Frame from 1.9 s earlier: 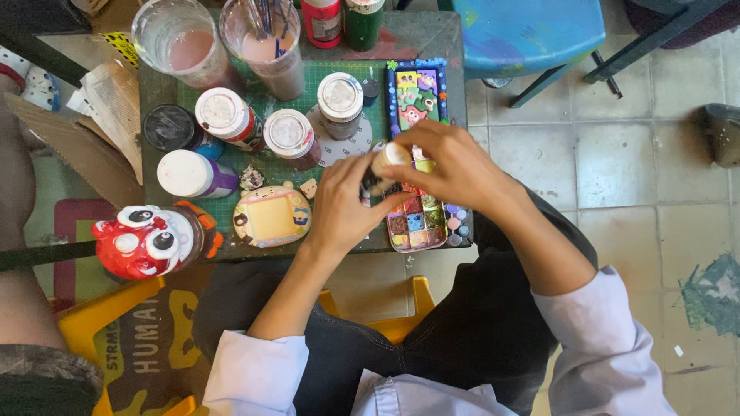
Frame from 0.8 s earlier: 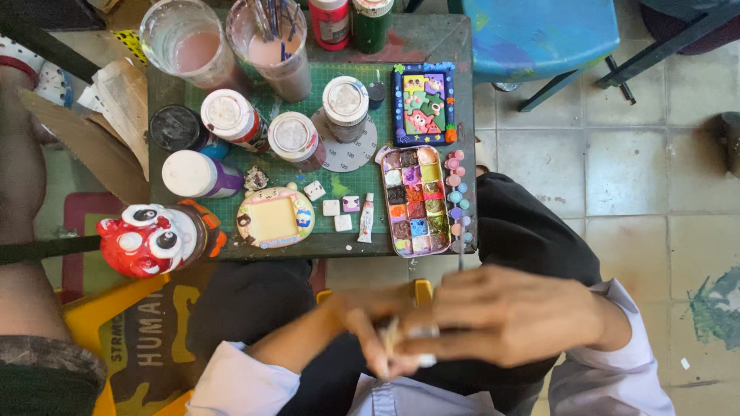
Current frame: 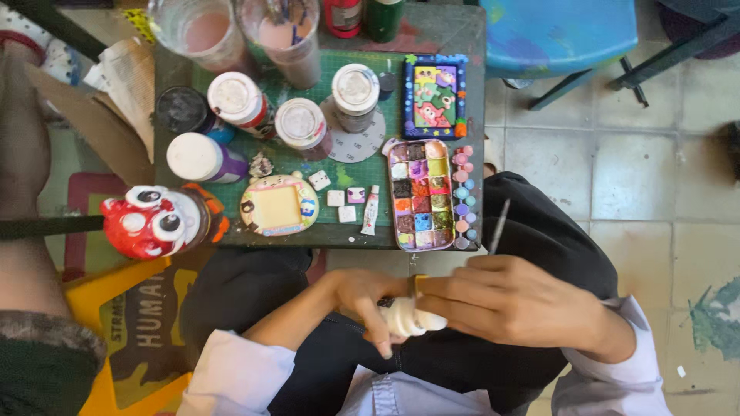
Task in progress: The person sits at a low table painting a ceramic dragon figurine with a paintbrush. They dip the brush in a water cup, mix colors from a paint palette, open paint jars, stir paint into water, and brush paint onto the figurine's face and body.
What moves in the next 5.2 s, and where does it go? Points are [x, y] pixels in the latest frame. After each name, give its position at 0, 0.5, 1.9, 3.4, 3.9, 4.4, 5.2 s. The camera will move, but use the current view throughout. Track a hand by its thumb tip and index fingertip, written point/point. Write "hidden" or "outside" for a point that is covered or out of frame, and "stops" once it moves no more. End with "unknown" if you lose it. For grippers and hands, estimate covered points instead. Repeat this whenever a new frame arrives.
small white paint jar: [400, 318] [369, 240] [378, 235] [357, 215] [368, 223] [381, 231] [389, 236]
small white jar lid: [431, 317] [437, 251] [390, 209] [405, 218] [417, 240] [423, 224] [403, 234]
thin blue-handled paintbrush: [496, 240] hidden [483, 280] [525, 185] [455, 183] [449, 182] [426, 200]
left hand: [386, 354]/[393, 342] [403, 285]/[391, 255] [372, 239]/[378, 216] [400, 243]/[382, 219] [403, 261]/[393, 237] [410, 254]/[403, 234] [395, 245]/[391, 222]
right hand: [452, 321]/[429, 291] [451, 274]/[439, 230] [588, 356]/[535, 296] [614, 177]/[567, 196] [425, 277]/[450, 213] [427, 243]/[440, 202] [407, 259]/[412, 215]

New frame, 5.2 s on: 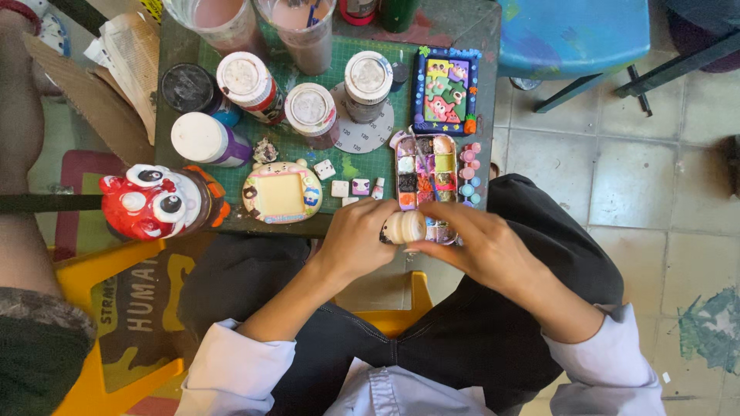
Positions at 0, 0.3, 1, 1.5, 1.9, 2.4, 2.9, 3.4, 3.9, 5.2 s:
small white paint jar: [395, 229] [394, 230] [404, 233] [411, 233] [406, 266] [406, 262] [409, 238] [379, 161] [374, 153] [371, 157]
small white jar lid: [413, 226] [412, 228] [419, 237] [426, 237] [425, 274] [425, 270] [425, 241] [384, 148] [376, 145] [373, 149]
thin blue-handled paintbrush: [438, 193] [435, 188] [443, 212] [441, 202] [430, 248] [433, 244] [446, 208] [515, 169] [478, 159] [464, 156]
left hand: [401, 238]/[399, 215] [398, 240]/[396, 217] [394, 235]/[401, 214] [411, 240]/[410, 219] [407, 284]/[423, 259] [407, 282]/[422, 260] [414, 249]/[414, 226] [402, 166]/[380, 150] [389, 159]/[368, 133] [385, 161]/[365, 133]
right hand: [415, 252]/[423, 208] [412, 254]/[422, 212] [420, 258]/[439, 230] [420, 260]/[452, 243] [431, 288]/[457, 276] [437, 283]/[460, 275] [423, 266]/[453, 253] [526, 165]/[506, 162] [480, 157]/[475, 160] [456, 159]/[462, 157]

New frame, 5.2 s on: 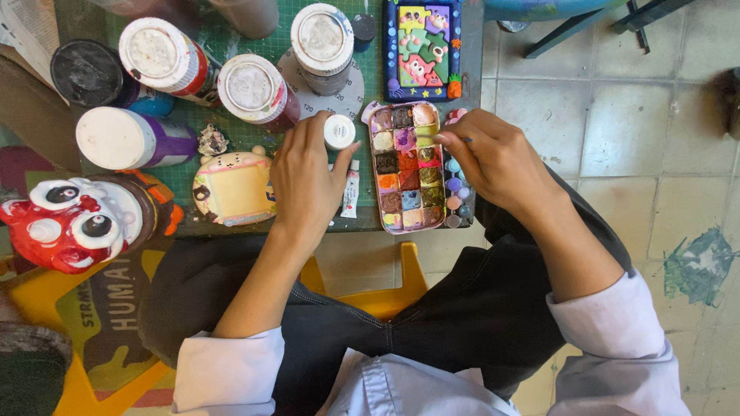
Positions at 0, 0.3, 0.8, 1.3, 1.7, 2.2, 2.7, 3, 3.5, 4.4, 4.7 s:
thin blue-handled paintbrush: [449, 136] [442, 136] [427, 140] [428, 139] [430, 133] [432, 136] [434, 137] [435, 134] [438, 134] [429, 148] [429, 142]
left hand: [354, 146]/[327, 114] [353, 147]/[326, 115] [351, 149]/[324, 116] [349, 155]/[321, 116] [348, 159]/[319, 117] [348, 159]/[320, 116] [348, 161]/[320, 118] stops
right hand: [439, 142]/[445, 138] [432, 144]/[441, 141] [418, 146]/[431, 140] [421, 141]/[432, 138] [423, 138]/[432, 133] [425, 138]/[434, 137] [425, 140]/[441, 143] [425, 143]/[438, 143] [428, 143]/[441, 143] [424, 154]/[433, 146] [428, 154]/[429, 141]

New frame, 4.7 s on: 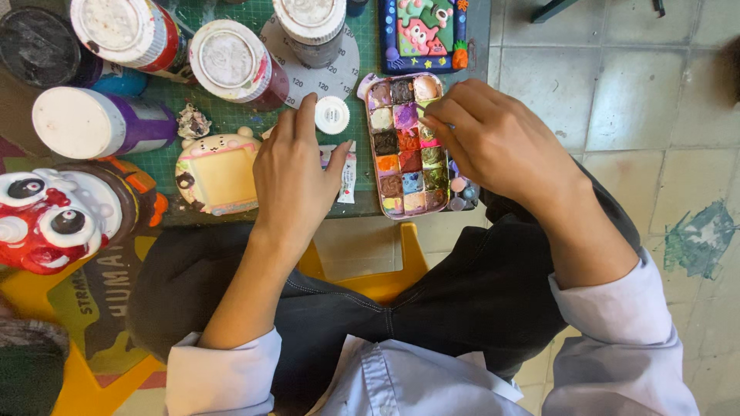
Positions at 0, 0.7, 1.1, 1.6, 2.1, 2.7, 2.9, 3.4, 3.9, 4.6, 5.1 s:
thin blue-handled paintbrush: [435, 120] [445, 115] [442, 108] [462, 88] [466, 95] [439, 111] [439, 112] [438, 109] [436, 120] [436, 129] [427, 133]
right hand: [434, 135]/[435, 119] [437, 121]/[443, 111] [442, 114]/[446, 104] [463, 85]/[468, 76] [475, 98]/[478, 91] [434, 124]/[438, 108] [435, 122]/[440, 108] [436, 124]/[438, 112] [439, 129]/[437, 114] [439, 134]/[437, 121] [435, 137]/[432, 125]

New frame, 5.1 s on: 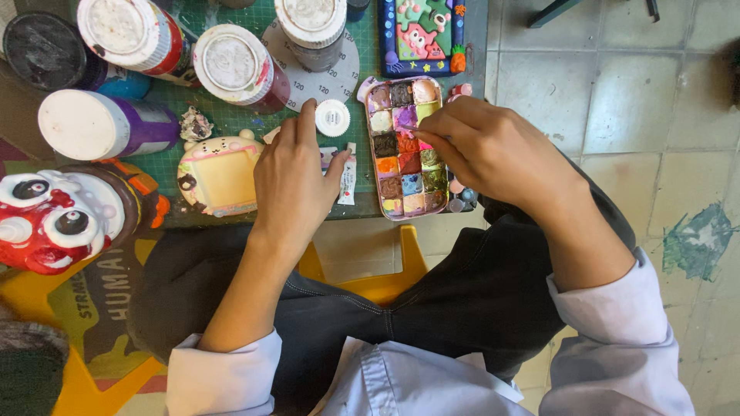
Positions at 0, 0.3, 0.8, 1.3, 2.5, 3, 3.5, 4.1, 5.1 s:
thin blue-handled paintbrush: [425, 134] [439, 123] [416, 126] [407, 109] [418, 116] [421, 120] [428, 118] [416, 130] [438, 117]
left hand: [344, 156]/[310, 101] [344, 157]/[310, 100] [344, 156]/[309, 101] [341, 159]/[307, 105] [340, 160]/[306, 111] stops
right hand: [433, 138]/[431, 126] [435, 137]/[434, 124] [413, 131]/[421, 120] [403, 117]/[420, 112] [411, 126]/[418, 114] [418, 123]/[424, 111] [421, 129]/[423, 116] [423, 133]/[418, 121] [434, 124]/[437, 111]

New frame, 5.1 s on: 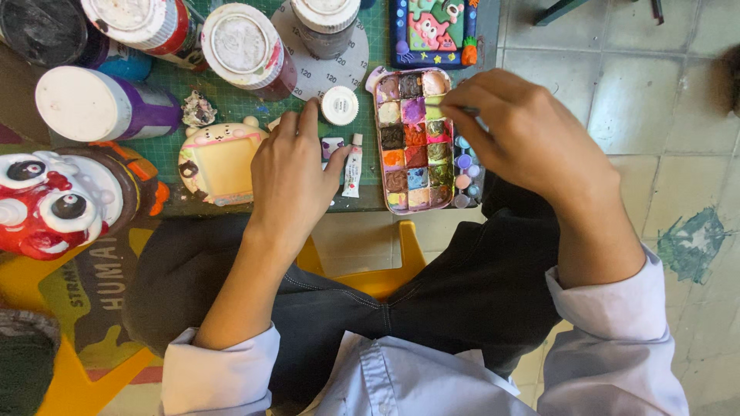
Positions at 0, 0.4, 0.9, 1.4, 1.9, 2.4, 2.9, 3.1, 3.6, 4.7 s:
thin blue-handled paintbrush: [454, 107] [449, 107] [447, 108] [443, 114] [438, 115] [441, 117] [464, 103] [458, 98] [469, 103] [453, 106]
left hand: [349, 153]/[313, 102] [349, 153]/[314, 102] [347, 154]/[312, 102] [345, 156]/[312, 107] [331, 157]/[311, 108] [331, 159]/[313, 128] [332, 167]/[316, 141] [333, 167]/[315, 142] stops
right hand: [450, 115]/[453, 101] [447, 120]/[450, 108] [446, 120]/[448, 109] [441, 120]/[448, 109] [436, 128]/[433, 113] [439, 122]/[438, 107] [444, 97]/[459, 93] [453, 97]/[465, 86] [468, 111]/[467, 93] [449, 108]/[461, 99]

